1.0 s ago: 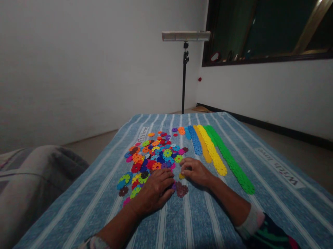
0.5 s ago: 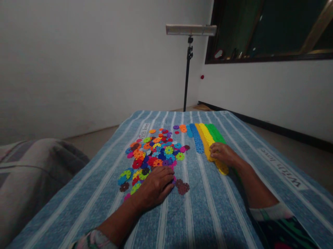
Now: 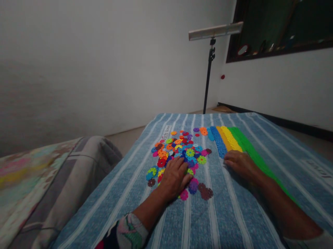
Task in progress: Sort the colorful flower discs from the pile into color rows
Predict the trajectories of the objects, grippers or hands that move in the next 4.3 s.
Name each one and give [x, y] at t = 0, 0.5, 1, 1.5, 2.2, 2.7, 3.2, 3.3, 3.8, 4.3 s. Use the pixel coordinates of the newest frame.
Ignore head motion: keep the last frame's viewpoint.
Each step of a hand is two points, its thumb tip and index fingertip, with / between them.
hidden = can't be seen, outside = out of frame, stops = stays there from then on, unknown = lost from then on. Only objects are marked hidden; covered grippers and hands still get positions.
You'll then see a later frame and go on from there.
blue flower disc: hidden hidden hidden hidden hidden [150, 159] [175, 160] [183, 160] [219, 151] [222, 155]
left hand: [191, 176]/[190, 169] [194, 187]/[194, 185] [193, 187]/[194, 188] [159, 169]/[160, 171] [152, 179]/[153, 175] [158, 162]/[156, 158] unknown
right hand: [225, 161]/[224, 165] [211, 172]/[211, 177] [211, 172]/[210, 176] [212, 173]/[211, 177] [212, 173]/[211, 176] [211, 173]/[210, 176] [201, 172]/[199, 172] [190, 174]/[190, 171] [222, 152]/[220, 156] [228, 155]/[228, 158]

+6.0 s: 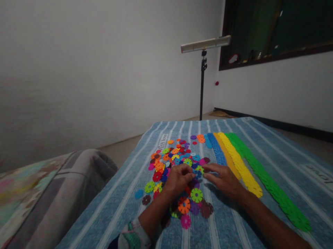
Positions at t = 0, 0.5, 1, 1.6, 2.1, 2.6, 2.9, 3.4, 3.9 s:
blue flower disc: [197, 174] [221, 161] [224, 165] stops
left hand: [194, 175]/[192, 177] [189, 169]/[190, 172] [170, 161]/[173, 160] [175, 171]/[179, 166] [158, 165]/[162, 162] [171, 173]/[172, 165] [163, 169]/[165, 162] [176, 167]/[176, 163] [163, 163]/[164, 162]
right hand: [205, 174]/[200, 171] [224, 159]/[219, 161] [228, 162]/[226, 165] [215, 171]/[215, 176] [214, 174]/[214, 177] [214, 177]/[214, 180] stops

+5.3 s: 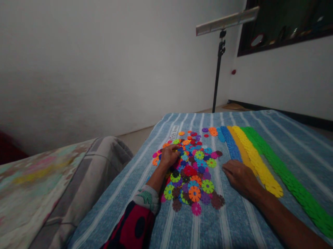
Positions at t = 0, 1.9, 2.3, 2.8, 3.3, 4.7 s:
yellow flower disc: hidden [203, 162] [209, 166] [214, 166] [266, 177] [278, 196]
right hand: [224, 168]/[225, 173] [231, 157]/[229, 158] [212, 167]/[210, 165] [212, 166]/[214, 166] [272, 173]/[271, 178] [232, 186]/[230, 189]

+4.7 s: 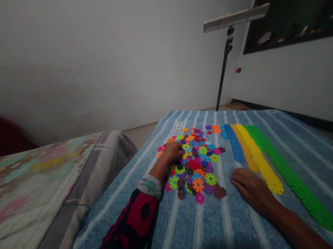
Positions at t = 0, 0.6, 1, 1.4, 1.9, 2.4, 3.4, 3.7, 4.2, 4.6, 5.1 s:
yellow flower disc: hidden hidden hidden [179, 143] [227, 175] [269, 175] [276, 189] stops
right hand: [233, 179]/[231, 182] [233, 179]/[230, 182] [232, 179]/[230, 182] [232, 179]/[230, 183] [233, 177]/[228, 175] [271, 167]/[270, 174] [232, 180]/[230, 184] stops

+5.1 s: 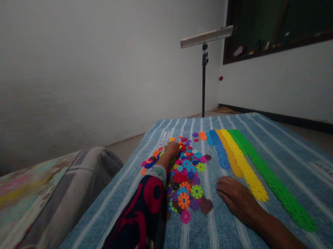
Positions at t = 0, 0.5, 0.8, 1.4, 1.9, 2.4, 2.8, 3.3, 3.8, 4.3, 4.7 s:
yellow flower disc: [181, 145] [180, 147] [205, 179] [233, 175] [262, 194] [265, 200] [268, 205] stops
left hand: [179, 149]/[177, 150] [180, 149]/[178, 154] [203, 180]/[196, 186] [207, 185]/[205, 190] [205, 183]/[203, 188] [199, 181]/[197, 184] [183, 168]/[179, 166] [190, 172]/[186, 173] [186, 182]/[179, 176] [179, 174]/[174, 172] [185, 179]/[183, 177]
right hand: [220, 190]/[218, 196] [220, 188]/[218, 194] [219, 187]/[215, 183] [239, 174]/[234, 175] [260, 182]/[261, 191] [240, 185]/[239, 190] [222, 194]/[222, 200] [222, 195]/[222, 201] stops

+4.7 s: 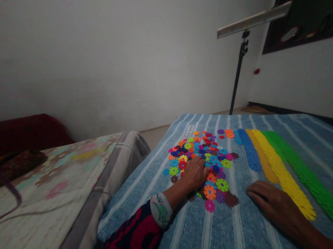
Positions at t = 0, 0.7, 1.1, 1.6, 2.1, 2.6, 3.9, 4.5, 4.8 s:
yellow flower disc: [183, 159] [185, 154] [225, 177] [276, 184] [305, 204] hidden hidden hidden [313, 217]
yellow flower disc: hidden hidden hidden hidden hidden hidden hidden [186, 164] [200, 166]
left hand: [208, 168]/[205, 166] [184, 155]/[186, 156] [220, 175]/[224, 180] [229, 180]/[232, 187] [216, 168]/[217, 172] [185, 172]/[186, 173] unknown
right hand: [249, 192]/[246, 196] [248, 190]/[247, 195] [247, 188]/[242, 186] [280, 182]/[276, 188] [311, 198]/[305, 204] [272, 190]/[269, 197] [254, 195]/[255, 203] [254, 194]/[255, 203] [251, 194]/[248, 197]

